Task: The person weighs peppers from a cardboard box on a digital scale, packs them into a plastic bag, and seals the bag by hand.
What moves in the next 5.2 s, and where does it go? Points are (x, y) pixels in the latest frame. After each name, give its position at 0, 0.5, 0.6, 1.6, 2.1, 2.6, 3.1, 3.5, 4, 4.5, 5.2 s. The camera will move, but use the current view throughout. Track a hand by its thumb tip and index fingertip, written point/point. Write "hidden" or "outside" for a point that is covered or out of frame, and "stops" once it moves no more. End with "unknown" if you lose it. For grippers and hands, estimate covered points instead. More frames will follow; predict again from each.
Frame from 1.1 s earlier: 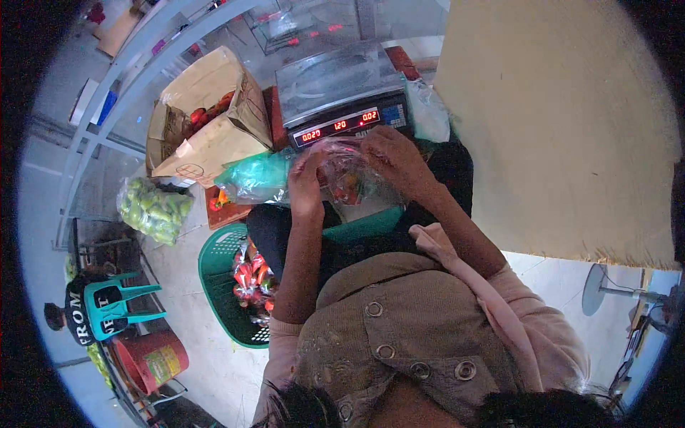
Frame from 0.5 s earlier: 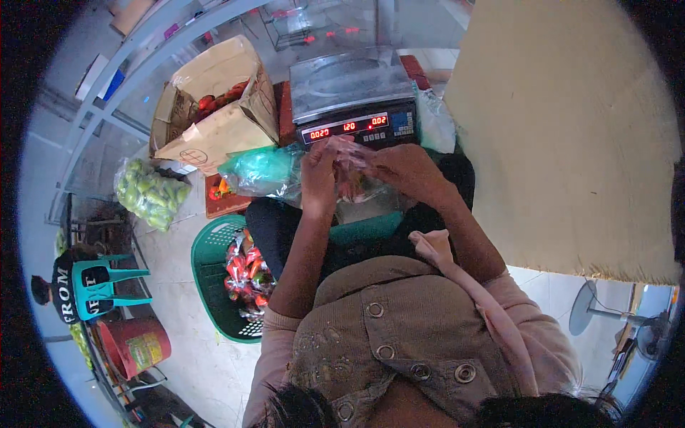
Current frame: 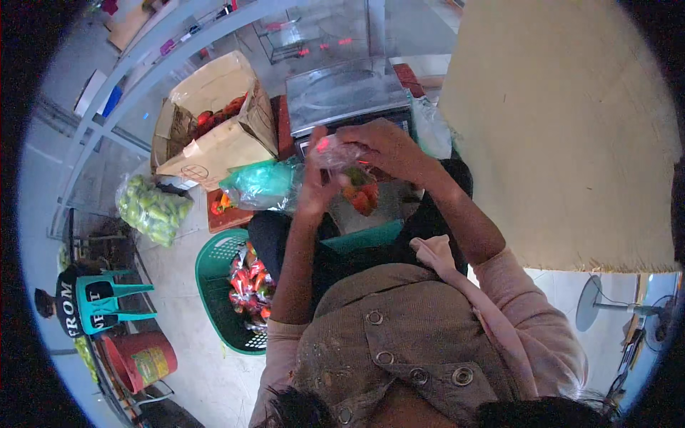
clear plastic bag of red and green peppers: (355, 184) (352, 183) (349, 184) (332, 188) (320, 185) (327, 187) (337, 202) (371, 175) (356, 151) (351, 157) (432, 198)
left hand: (351, 169)/(340, 148) (344, 166)/(353, 174) (334, 162)/(346, 173) (328, 172)/(331, 172) (304, 164)/(308, 163) (318, 174)/(311, 162) (335, 195)/(331, 182) (360, 148)/(357, 150) (334, 145)/(330, 150) (337, 153)/(330, 157) (412, 190)/(403, 174)
right hand: (352, 152)/(338, 135) (341, 94)/(346, 85) (346, 89)/(350, 77) (324, 150)/(325, 142) (321, 147)/(334, 133) (324, 170)/(314, 156) (376, 173)/(378, 168) (363, 142)/(354, 131) (345, 181)/(340, 178) (377, 172)/(378, 168) (395, 135)/(387, 139)

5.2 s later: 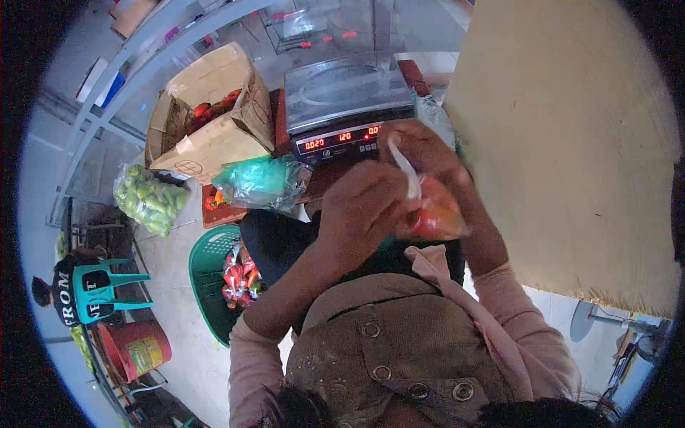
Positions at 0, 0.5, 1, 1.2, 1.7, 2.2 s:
clear plastic bag of red and green peppers: (430, 211) (388, 160) (363, 166) (399, 190) (372, 143) (421, 210)
left hand: (408, 204)/(399, 185) (372, 139)/(370, 142) (354, 160)/(350, 153) (378, 175)/(378, 165) (345, 144)/(341, 136) (389, 185)/(388, 174)
right hand: (394, 139)/(385, 143) (350, 176)/(336, 187) (388, 163)/(393, 158) (394, 141)/(387, 141) (360, 176)/(346, 184) (393, 163)/(377, 157)

